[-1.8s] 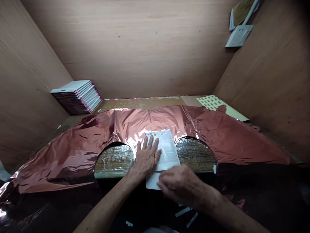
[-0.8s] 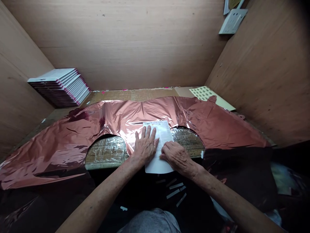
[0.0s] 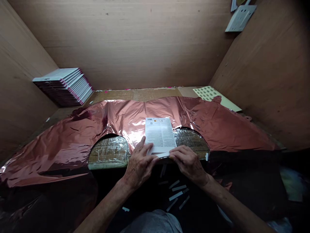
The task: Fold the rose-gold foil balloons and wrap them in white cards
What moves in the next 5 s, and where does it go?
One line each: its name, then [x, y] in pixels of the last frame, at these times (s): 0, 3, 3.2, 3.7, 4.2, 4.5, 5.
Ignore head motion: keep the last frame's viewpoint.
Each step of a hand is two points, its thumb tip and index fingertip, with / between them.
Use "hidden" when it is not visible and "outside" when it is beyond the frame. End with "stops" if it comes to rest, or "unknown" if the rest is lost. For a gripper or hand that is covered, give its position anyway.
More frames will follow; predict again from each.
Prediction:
white printed card sleeve: [160, 137] [56, 76] stops
rose-gold foil balloon: [140, 115] [117, 122] [79, 144] [38, 170] outside outside [17, 174]
left hand: [155, 157]/[157, 158] [3, 128]/outside outside outside outside outside outside
right hand: [172, 155]/[171, 157] [88, 228]/outside outside outside outside outside outside

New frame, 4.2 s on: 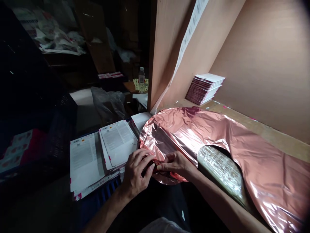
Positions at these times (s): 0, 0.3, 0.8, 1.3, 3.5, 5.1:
rose-gold foil balloon: [254, 152] [252, 150] [267, 153] outside outside outside
left hand: [151, 165]/[156, 157] [160, 179]/[157, 157] [148, 172]/[155, 174] [257, 154]/[247, 136] unknown
right hand: [159, 168]/[164, 169] [159, 160]/[160, 166] [170, 135]/[175, 142] unknown

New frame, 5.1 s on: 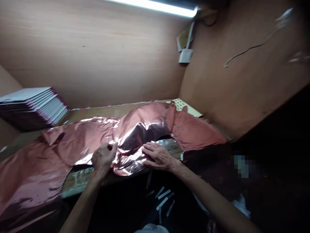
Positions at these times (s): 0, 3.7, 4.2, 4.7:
rose-gold foil balloon: [140, 136] [128, 146] [128, 146] [127, 136]
left hand: [116, 144]/[112, 148] [113, 151]/[112, 157] [131, 160]/[129, 141] [118, 132]/[111, 133]
right hand: [143, 164]/[142, 150] [155, 144]/[157, 148] [156, 151]/[150, 140] [145, 123]/[148, 126]

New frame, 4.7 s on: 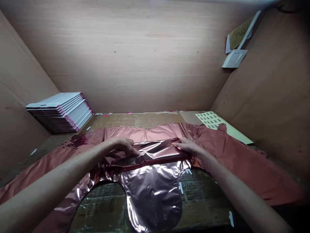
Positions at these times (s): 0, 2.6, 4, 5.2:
rose-gold foil balloon: [149, 159] [153, 213] [144, 191] [147, 187]
left hand: [140, 154]/[132, 152] outside/[150, 215] [133, 220]/[131, 203] [135, 184]/[130, 183]
right hand: [173, 144]/[175, 148] [158, 210]/[161, 200] unknown

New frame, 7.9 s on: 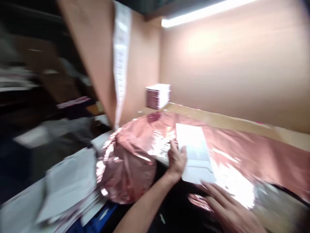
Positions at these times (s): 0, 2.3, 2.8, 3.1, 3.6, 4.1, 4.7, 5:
rose-gold foil balloon: hidden [239, 190] [221, 186] hidden hidden hidden hidden hidden
white printed card sleeve: [195, 152] [216, 150] [220, 150] [233, 168] [218, 168] [235, 180] [226, 172] [233, 185]
left hand: [184, 150]/[180, 143] [211, 147]/[230, 155] [211, 147]/[236, 161] [221, 156]/[247, 171] [213, 150]/[203, 146] [232, 165]/[224, 153] [225, 161]/[220, 149] [228, 176]/[231, 163]

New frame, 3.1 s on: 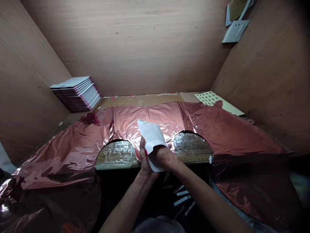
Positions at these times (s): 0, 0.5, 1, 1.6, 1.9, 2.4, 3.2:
white printed card sleeve: [153, 141] [149, 145] [162, 146] [157, 143] [160, 152] [159, 148] [158, 142]
left hand: [141, 137]/[163, 136] [140, 133]/[133, 133] [158, 136]/[153, 128] [154, 135]/[150, 127] [158, 146]/[158, 134] [160, 141]/[158, 131] [161, 169]/[158, 156]

